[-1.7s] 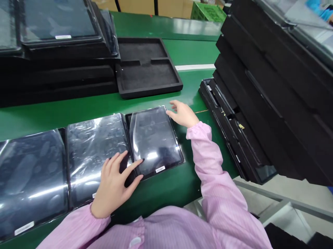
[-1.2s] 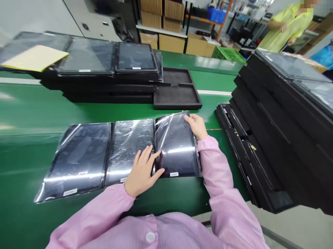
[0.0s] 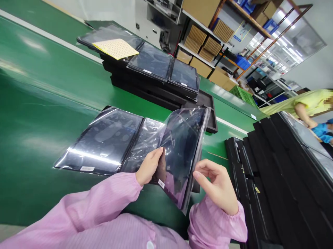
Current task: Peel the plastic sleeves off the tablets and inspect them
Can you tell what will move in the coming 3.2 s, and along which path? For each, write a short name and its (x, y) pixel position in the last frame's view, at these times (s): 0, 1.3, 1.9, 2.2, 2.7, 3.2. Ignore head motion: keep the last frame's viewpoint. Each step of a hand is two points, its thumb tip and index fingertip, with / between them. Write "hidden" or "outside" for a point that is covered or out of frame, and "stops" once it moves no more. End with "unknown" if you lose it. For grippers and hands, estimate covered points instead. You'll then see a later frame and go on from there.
right hand: (192, 172)/(195, 177) (198, 180)/(204, 190) (199, 178)/(203, 187) (198, 175)/(203, 184) (205, 174)/(201, 178) (207, 174)/(200, 176)

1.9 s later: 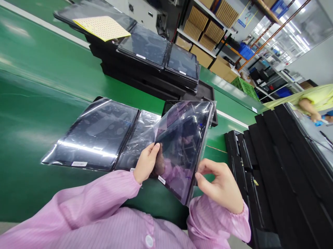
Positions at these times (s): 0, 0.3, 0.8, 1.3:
right hand: (198, 173)/(203, 183) (197, 170)/(202, 180) (205, 169)/(200, 173) (207, 170)/(199, 171)

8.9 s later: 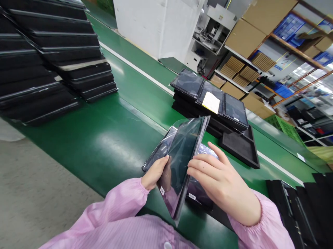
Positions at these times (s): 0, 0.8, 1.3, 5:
tablet in clear plastic sleeve: (180, 165) (184, 165) (236, 185) (234, 104)
black foam tray with two compartments: (239, 144) (239, 144) (239, 144) (213, 99)
yellow sticker sheet: (211, 102) (211, 102) (211, 102) (177, 67)
right hand: (198, 171)/(188, 177) (206, 170)/(215, 154) (266, 202)/(259, 199) unknown

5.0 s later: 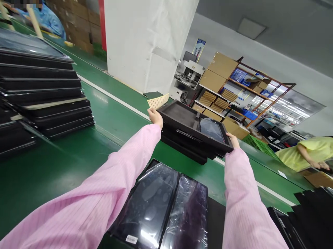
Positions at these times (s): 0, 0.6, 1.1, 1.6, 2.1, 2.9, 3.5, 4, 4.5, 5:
tablet in clear plastic sleeve: (187, 214) (187, 214) (187, 214) (187, 214) (187, 214) (187, 214) (187, 214) (189, 214) (197, 227) (169, 221)
tablet in clear plastic sleeve: (147, 204) (147, 204) (147, 204) (147, 204) (147, 204) (147, 204) (154, 199) (154, 197) (155, 199) (146, 192)
yellow sticker sheet: (158, 102) (160, 100) (160, 102) (158, 102) (156, 97) (199, 126) (199, 129) stops
left hand: (150, 109)/(153, 108) (151, 107)/(154, 106) (151, 108)/(154, 107) (149, 109)/(153, 108) (142, 104)/(145, 105) (138, 204)/(144, 187) (138, 205)/(133, 189) (154, 178)/(148, 171) (152, 175)/(151, 170) (152, 174)/(152, 171)

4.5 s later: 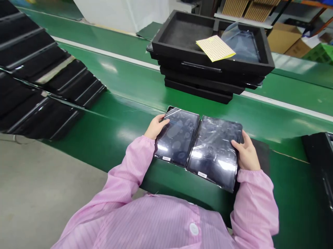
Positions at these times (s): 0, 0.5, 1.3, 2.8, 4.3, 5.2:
tablet in clear plastic sleeve: (216, 151) (190, 149) (178, 136) (222, 131) (225, 129) (221, 135)
tablet in clear plastic sleeve: (177, 136) (167, 132) (172, 136) (230, 133) (231, 133) (228, 139)
left hand: (169, 120)/(168, 116) (169, 119)/(170, 117) (175, 117)/(173, 113) (210, 114)/(221, 122) unknown
right hand: (231, 138)/(236, 127) (206, 133)/(204, 136) (193, 128)/(197, 141) (225, 118)/(221, 108) (231, 129)/(225, 109) (228, 140)/(228, 111)

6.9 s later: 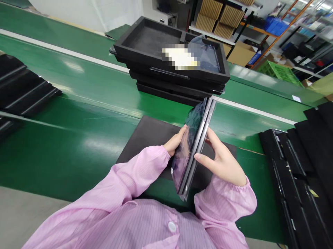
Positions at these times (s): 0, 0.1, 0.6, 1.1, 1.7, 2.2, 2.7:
tablet in clear plastic sleeve: (188, 146) (189, 147) (189, 156) (187, 161) (187, 175) (182, 176) (180, 185)
tablet in clear plastic sleeve: (198, 149) (199, 149) (198, 160) (196, 165) (198, 176) (192, 177) (191, 186)
left hand: (187, 123)/(196, 134) (187, 123)/(197, 135) (189, 125)/(197, 137) (191, 128)/(198, 138) (205, 140)/(221, 115) (206, 148)/(217, 119) (212, 148)/(210, 128)
right hand: (193, 152)/(195, 121) (193, 153)/(195, 121) (187, 156)/(194, 123) (209, 145)/(219, 109) (211, 140)/(226, 112) (191, 147)/(220, 116) (208, 148)/(209, 118)

